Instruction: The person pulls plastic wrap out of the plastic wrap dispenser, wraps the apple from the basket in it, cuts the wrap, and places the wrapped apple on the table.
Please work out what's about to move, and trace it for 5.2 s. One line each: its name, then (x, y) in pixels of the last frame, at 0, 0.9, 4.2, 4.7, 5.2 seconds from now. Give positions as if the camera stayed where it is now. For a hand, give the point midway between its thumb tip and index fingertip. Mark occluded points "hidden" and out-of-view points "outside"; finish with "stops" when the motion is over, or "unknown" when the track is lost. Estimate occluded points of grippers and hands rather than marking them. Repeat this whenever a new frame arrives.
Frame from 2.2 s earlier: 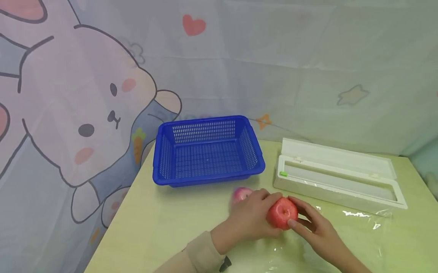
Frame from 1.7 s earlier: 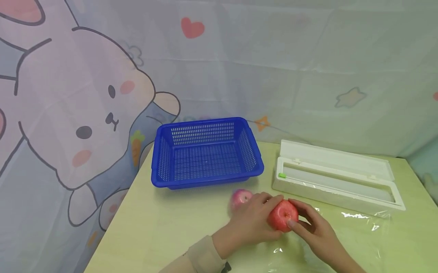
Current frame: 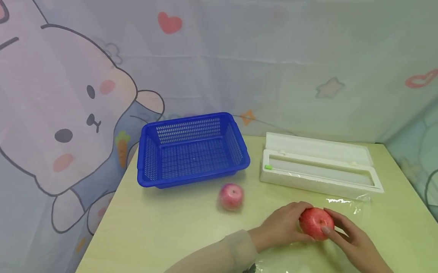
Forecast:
clear plastic wrap sheet: (315, 246) (315, 246) (308, 233) (308, 231) (313, 230)
left hand: (312, 217) (312, 224) (262, 251) (268, 247) (272, 224)

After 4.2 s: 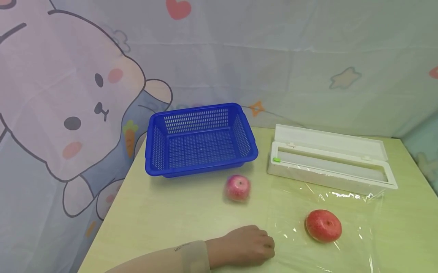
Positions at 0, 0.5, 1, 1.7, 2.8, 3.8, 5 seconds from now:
clear plastic wrap sheet: (324, 229) (325, 229) (326, 226) (328, 219) (327, 219) (337, 223) (339, 223)
left hand: (268, 243) (274, 240) (279, 217) (279, 200) (276, 199) (314, 219) (324, 224)

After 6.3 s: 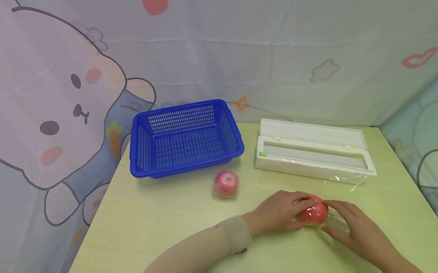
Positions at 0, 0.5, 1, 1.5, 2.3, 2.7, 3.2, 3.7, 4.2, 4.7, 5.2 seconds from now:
red apple: (314, 211) (315, 207) (315, 202) (313, 199) (311, 193) (314, 193) (316, 192) (316, 190) (315, 189) (315, 185) (316, 183)
clear plastic wrap sheet: (319, 205) (318, 201) (317, 195) (315, 190) (315, 189) (319, 190) (320, 189) (319, 188) (318, 186) (317, 184) (317, 182)
left hand: (311, 207) (310, 202) (308, 195) (308, 193) (307, 185) (313, 189) (310, 183) (312, 179) stops
right hand: (319, 211) (319, 206) (317, 202) (317, 198) (317, 192) (316, 189) (315, 184) (317, 183) (321, 180) (319, 186) (319, 181)

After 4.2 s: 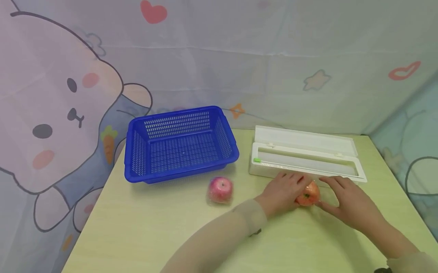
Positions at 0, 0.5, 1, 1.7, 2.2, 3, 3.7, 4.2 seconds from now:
red apple: (308, 194) (309, 191) (309, 189) (310, 187) (316, 186) (320, 181) (320, 179) (320, 177)
clear plastic wrap sheet: (311, 192) (310, 189) (310, 187) (310, 185) (316, 184) (320, 179) (320, 177) (320, 174)
left hand: (306, 187) (307, 186) (306, 184) (307, 179) (306, 182) (309, 172) stops
right hand: (313, 186) (312, 192) (312, 187) (312, 185) (317, 183) (319, 179) (317, 177) (321, 172)

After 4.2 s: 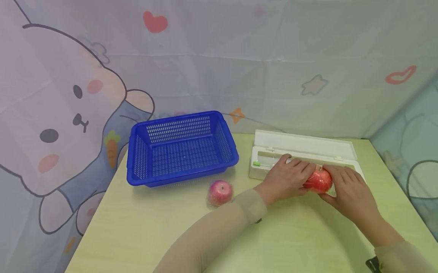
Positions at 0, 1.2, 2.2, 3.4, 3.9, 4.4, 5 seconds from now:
red apple: (318, 180) (328, 161) (340, 141) (357, 123) (364, 119) (373, 122) (376, 169)
clear plastic wrap sheet: (318, 177) (328, 161) (338, 144) (353, 130) (359, 126) (366, 129) (373, 168)
left hand: (309, 175) (315, 155) (324, 134) (338, 115) (342, 108) (350, 111) (351, 148)
right hand: (320, 175) (329, 159) (340, 140) (357, 122) (360, 118) (369, 120) (371, 163)

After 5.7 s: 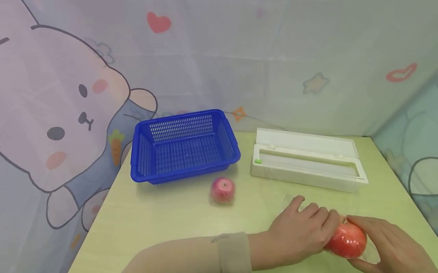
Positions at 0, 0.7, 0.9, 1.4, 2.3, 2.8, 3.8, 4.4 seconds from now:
red apple: (347, 240) (323, 243) (320, 241) (315, 238) (312, 235) (310, 230) (310, 217) (309, 210)
clear plastic wrap sheet: (335, 220) (316, 214) (315, 214) (313, 215) (311, 216) (310, 214) (310, 206) (309, 199)
left hand: (329, 215) (310, 232) (306, 232) (297, 228) (279, 221) (293, 213) (306, 205) (307, 199)
right hand: (343, 233) (321, 236) (319, 236) (315, 235) (312, 231) (309, 226) (315, 213) (309, 207)

